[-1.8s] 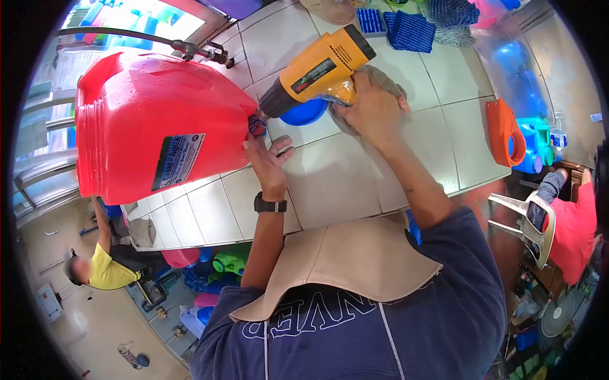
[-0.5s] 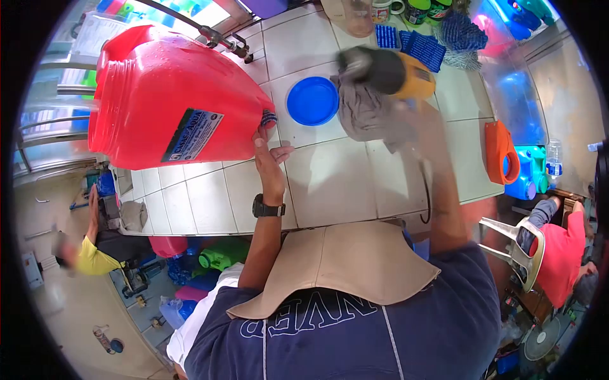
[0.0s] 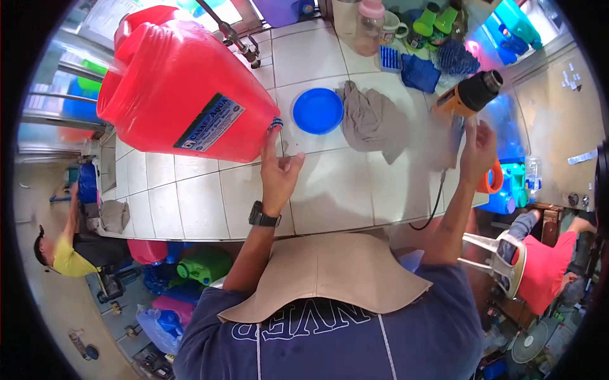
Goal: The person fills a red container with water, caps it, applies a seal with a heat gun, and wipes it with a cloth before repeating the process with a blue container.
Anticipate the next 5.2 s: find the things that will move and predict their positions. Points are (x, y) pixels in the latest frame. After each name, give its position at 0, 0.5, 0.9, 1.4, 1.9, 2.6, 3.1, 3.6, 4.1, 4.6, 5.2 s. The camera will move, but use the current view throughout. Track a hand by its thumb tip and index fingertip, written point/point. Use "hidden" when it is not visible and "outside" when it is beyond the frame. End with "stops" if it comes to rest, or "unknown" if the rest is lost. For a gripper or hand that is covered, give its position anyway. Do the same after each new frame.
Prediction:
gray-brown cloth: (371, 119) (365, 119) (379, 125) (393, 125) stops
left hand: (301, 155)/(280, 134) (298, 201)/(296, 182) (104, 126)/(103, 118) (138, 33)/(110, 30) (132, 35)/(106, 36) (130, 11)/(128, 26) (130, 7)/(139, 7) (125, 8)/(138, 14) (125, 9)/(137, 14) (126, 9)/(137, 14) (134, 12)/(139, 13)
right hand: (471, 121)/(466, 119) (358, 111)/(359, 91) (393, 123)/(406, 110) (290, 118)/(289, 92) (244, 70)/(253, 40) (250, 72)/(256, 49) (253, 72)/(258, 48) (250, 69)/(257, 43) (255, 70)/(256, 43) (257, 69)/(257, 42) (255, 75)/(257, 49)

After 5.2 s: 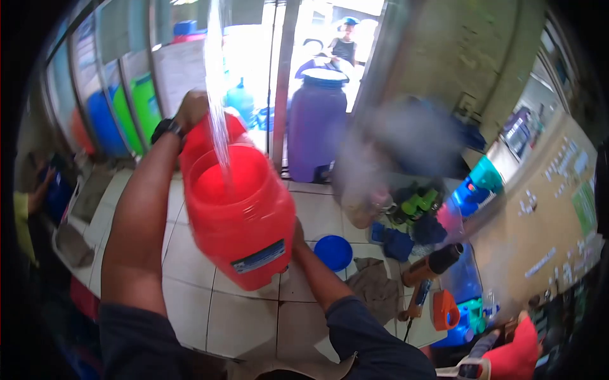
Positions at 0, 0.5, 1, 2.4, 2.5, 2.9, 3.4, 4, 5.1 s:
right hand: (273, 222)/(281, 199) (272, 221)/(275, 211) (279, 220)/(282, 211) (275, 218)/(279, 212) (273, 221)/(279, 211) (275, 221)/(283, 200) (274, 221)/(284, 198) (274, 222)/(285, 198) (275, 220)/(279, 209)

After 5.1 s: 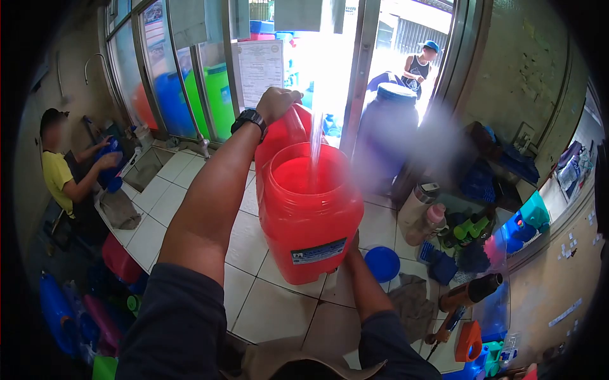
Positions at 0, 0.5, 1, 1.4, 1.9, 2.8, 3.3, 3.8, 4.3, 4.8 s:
right hand: (334, 222)/(339, 213) (334, 222)/(339, 213) (334, 222)/(339, 214) (333, 222)/(339, 214) (333, 222)/(339, 213) (333, 223)/(341, 208) (333, 223)/(344, 206) stops

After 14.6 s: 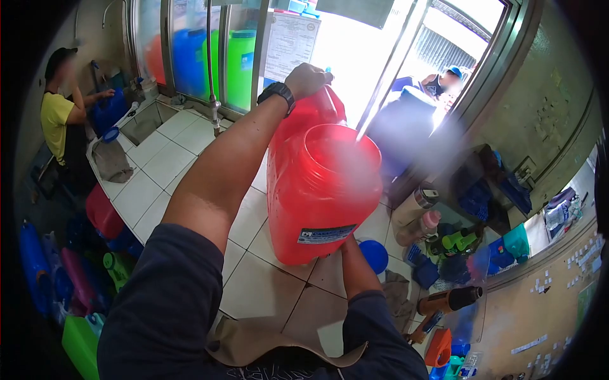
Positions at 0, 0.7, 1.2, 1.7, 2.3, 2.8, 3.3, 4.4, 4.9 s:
right hand: (335, 205)/(346, 198) (335, 204)/(346, 199) (337, 203)/(345, 201) (335, 204)/(343, 200) (335, 204)/(344, 200) (337, 202)/(344, 198) (336, 203)/(346, 198) (337, 200)/(345, 195) (361, 234)/(362, 232)

